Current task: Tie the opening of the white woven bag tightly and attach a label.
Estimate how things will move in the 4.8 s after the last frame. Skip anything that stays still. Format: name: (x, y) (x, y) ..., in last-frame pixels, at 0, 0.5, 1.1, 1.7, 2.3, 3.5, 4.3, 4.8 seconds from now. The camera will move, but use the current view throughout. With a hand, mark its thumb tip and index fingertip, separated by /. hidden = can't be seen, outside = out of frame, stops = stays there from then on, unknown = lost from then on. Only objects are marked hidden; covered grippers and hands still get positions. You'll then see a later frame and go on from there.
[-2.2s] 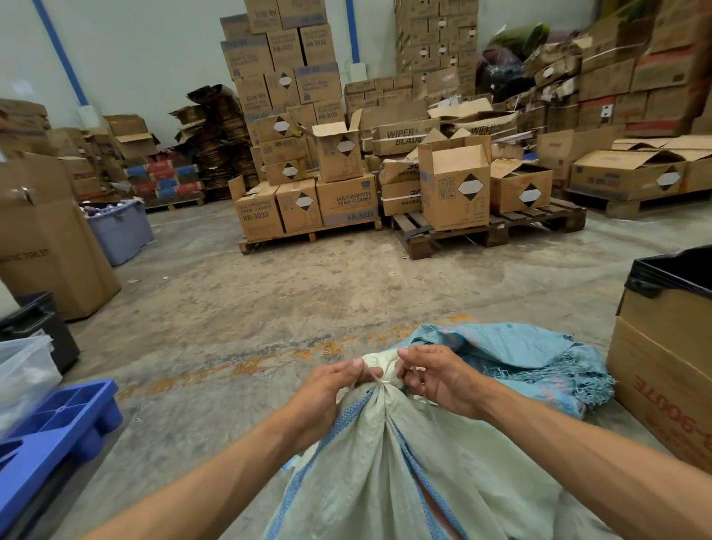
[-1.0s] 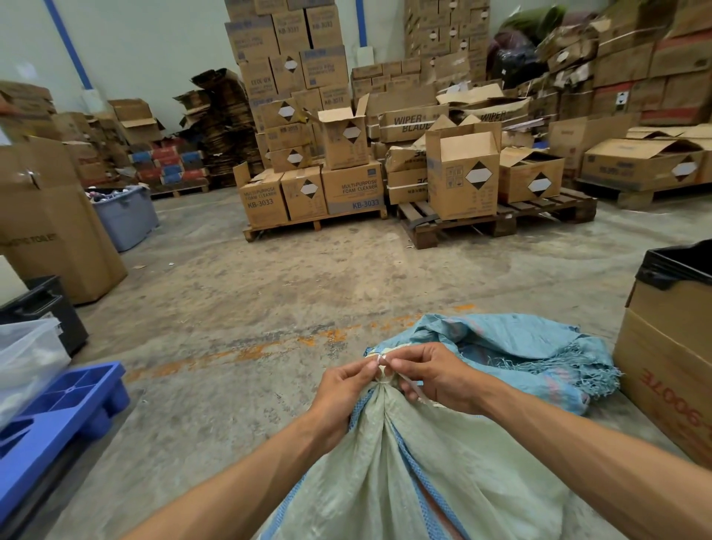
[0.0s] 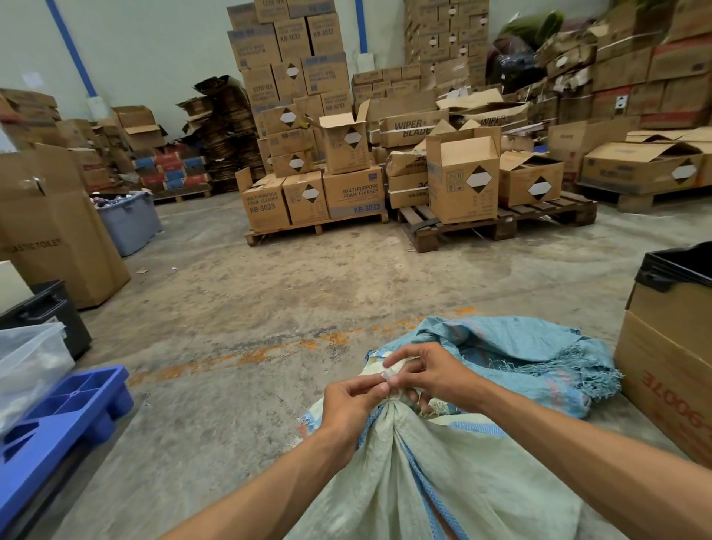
white woven bag with blue and red stripes: (423, 479) (422, 479) (416, 477) (418, 469) (418, 473) (388, 451) (264, 368) (267, 369)
white plastic tie string: (389, 381) (385, 387) (384, 388) (387, 387) (393, 393) (374, 341) (267, 266) (268, 279)
left hand: (389, 390)/(389, 381) (385, 392)/(366, 394) (378, 384)/(362, 396) (379, 386)/(382, 383) (366, 397)/(369, 393) (343, 376)/(353, 360) (230, 293)/(244, 280) (232, 293)/(237, 293)
right hand: (387, 380)/(385, 370) (384, 377)/(391, 377) (391, 379)/(391, 390) (387, 384)/(390, 394) (402, 386)/(406, 396) (408, 387)/(401, 380) (302, 285)/(299, 289) (296, 301)/(295, 305)

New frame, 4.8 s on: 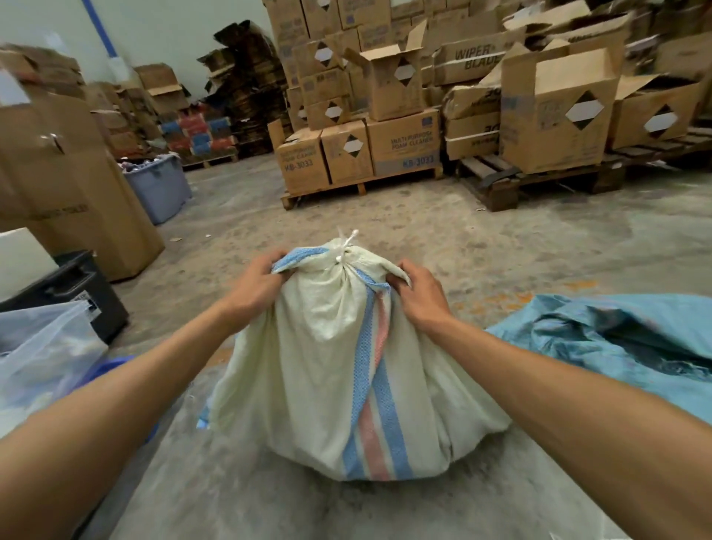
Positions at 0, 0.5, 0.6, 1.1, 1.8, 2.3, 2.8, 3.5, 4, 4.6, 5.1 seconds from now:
white woven bag with blue and red stripes: (347, 373) (364, 426) (362, 427) (370, 418) stops
blue woven bag with frayed edge: (623, 345) (623, 345) (623, 345) (623, 345) (623, 345) (632, 373) (640, 366) (648, 359) (653, 348) (649, 356) (654, 363)
white paper label: hidden hidden hidden hidden hidden (566, 442) (602, 417) (629, 401) (660, 388) (677, 396) (688, 407)
white plastic tie string: (345, 245) (368, 327) (364, 331) (355, 331) stops
left hand: (298, 267)/(305, 266) (341, 378)/(326, 340) (349, 389)/(328, 349) (477, 417)/(450, 354) (616, 458)/(580, 443) (547, 436)/(557, 452) (580, 404)/(583, 413) (600, 403)/(606, 414) (628, 390)/(628, 404) (639, 395)/(635, 408) (642, 409)/(639, 420)
right hand: (390, 277)/(389, 283) (427, 368)/(419, 351) (431, 379)/(422, 358) (580, 389)/(559, 347) (661, 454)/(623, 407) (614, 421)/(592, 399) (654, 402)/(627, 374) (641, 356)/(643, 365) (687, 330)/(678, 334) outside/(703, 339) outside

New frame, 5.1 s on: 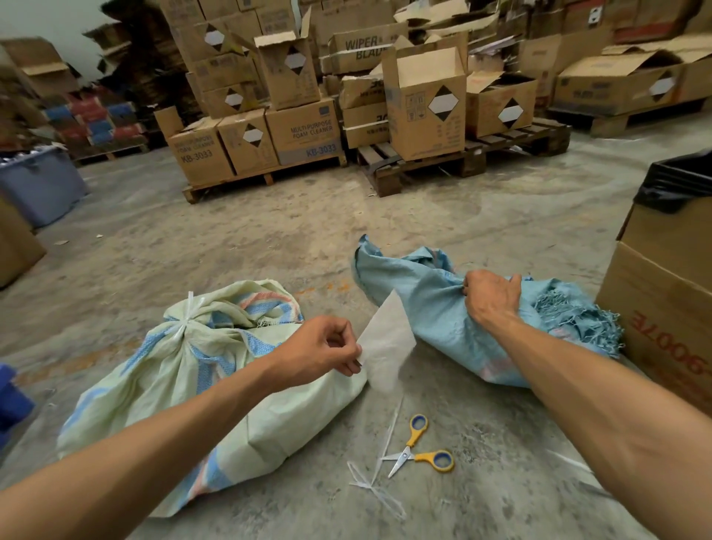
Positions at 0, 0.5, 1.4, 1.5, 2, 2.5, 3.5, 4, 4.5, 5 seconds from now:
blue woven bag with frayed edge: (484, 317) (480, 342) (460, 345) stops
white paper label: (386, 342) (330, 361) (272, 369) (266, 374) (266, 388) (273, 384) (225, 414) (222, 417) (213, 421) (214, 418)
left hand: (358, 348)/(351, 356) (311, 329)/(315, 339) (181, 350)/(189, 366) (175, 379)/(179, 391) (252, 419)/(236, 390) (209, 416)/(178, 385) (185, 440)/(168, 380) (201, 440)/(188, 372) (201, 381)/(186, 383) (200, 401)/(203, 383)
right hand: (480, 284)/(469, 292) (445, 318)/(435, 303) (290, 327)/(293, 336) (284, 339)/(284, 341) (277, 356)/(271, 350) (280, 364)/(274, 353) (228, 385)/(236, 374) (226, 392)/(246, 368) (224, 439)/(211, 385) (211, 444)/(216, 375)

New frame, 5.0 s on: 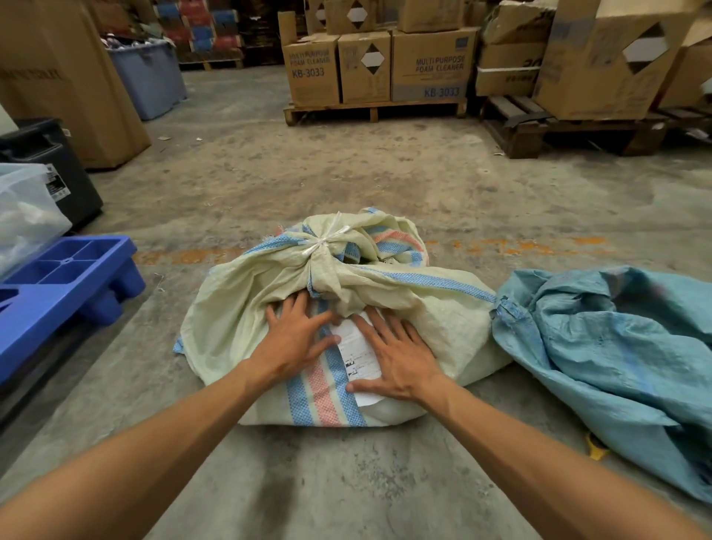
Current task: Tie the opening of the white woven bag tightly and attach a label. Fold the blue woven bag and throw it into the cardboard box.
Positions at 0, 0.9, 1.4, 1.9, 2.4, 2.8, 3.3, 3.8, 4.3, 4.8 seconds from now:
blue woven bag with frayed edge: (612, 356) (612, 356) (612, 356) (612, 356) (612, 356) (612, 356) (609, 366) (613, 379) (660, 374) (683, 347)
white paper label: (358, 359) (370, 359) (372, 364) (404, 371) stops
left hand: (340, 334)/(339, 315) (346, 340)/(340, 312) (358, 357)/(378, 312) (357, 348)/(382, 314) (547, 327)/(531, 313) (693, 328)/(631, 287) (617, 319)/(547, 282) (641, 306)/(593, 309) outside (687, 191)/outside
right hand: (346, 384)/(357, 310) (366, 414)/(351, 365) (384, 420)/(373, 363) (424, 379)/(406, 355) (706, 317)/(670, 292) outside outside outside outside outside

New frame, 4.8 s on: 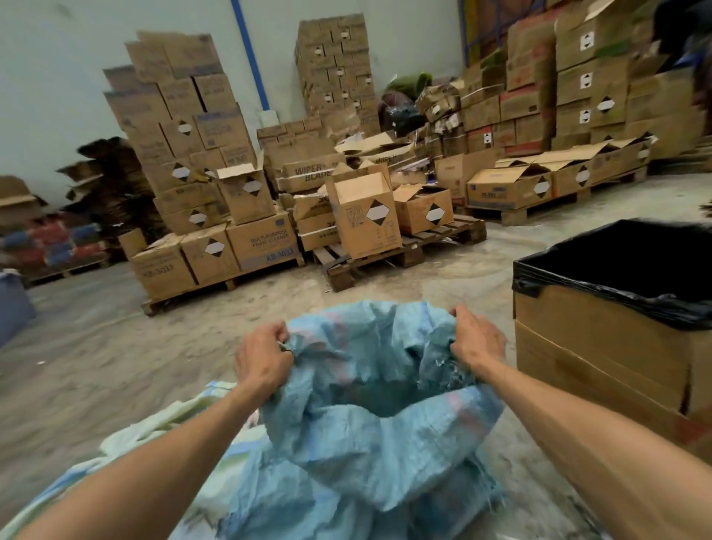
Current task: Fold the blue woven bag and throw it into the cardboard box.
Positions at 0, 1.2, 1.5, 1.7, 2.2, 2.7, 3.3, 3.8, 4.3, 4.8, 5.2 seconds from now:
blue woven bag with frayed edge: (378, 429) (316, 423) (326, 411) (331, 417) (327, 422) (325, 423) (322, 387) (338, 355) (300, 339) (287, 310) (285, 314)
left hand: (283, 359)/(281, 349) (159, 337)/(156, 314) (113, 350)/(99, 323) (141, 356)/(145, 364) (131, 325)/(136, 306) (113, 370)/(112, 350) (73, 298)/(53, 291) (98, 284)/(117, 267) (11, 265)/(10, 267) (34, 221)/(51, 232) (54, 196)/(69, 212)
right hand: (459, 337)/(454, 317) (423, 308)/(411, 309) (467, 280)/(466, 281) (445, 306)/(447, 322) (441, 336)/(418, 316) (467, 305)/(476, 315) (465, 285)/(453, 269) (459, 240)/(479, 244) (461, 200)/(455, 195) (438, 175)/(436, 185) (392, 210)/(377, 219)

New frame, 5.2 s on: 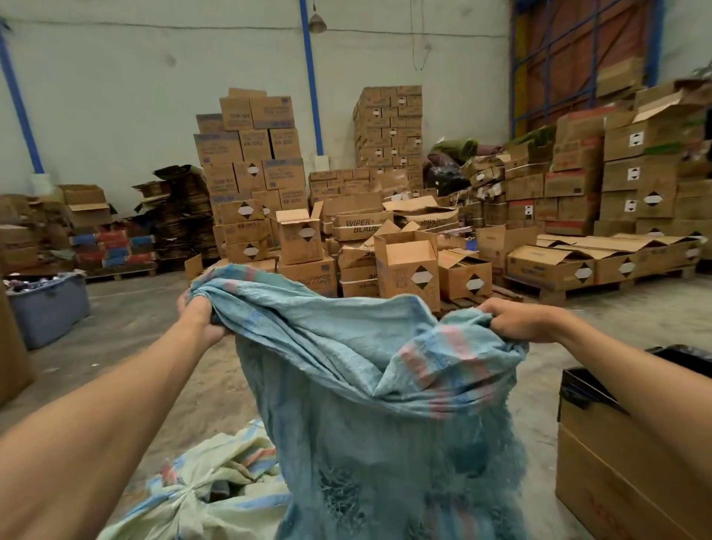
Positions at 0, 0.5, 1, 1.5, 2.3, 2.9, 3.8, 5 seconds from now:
blue woven bag with frayed edge: (378, 401) (365, 425) (360, 425) (360, 419) (393, 403) (372, 471) (350, 449) (334, 453)
left hand: (223, 281)/(222, 287) (275, 265)/(300, 281) (342, 288)/(358, 311) (318, 308)/(325, 310) (386, 387)/(383, 366) (345, 375)/(340, 381) (374, 377)/(365, 400) (357, 426)/(344, 383)
right hand: (477, 334)/(465, 340) (400, 362)/(380, 372) (350, 313)/(350, 288) (374, 292)/(374, 286) (413, 278)/(419, 287) (393, 348)/(425, 308) (381, 401)/(380, 381) (384, 382)/(385, 387)

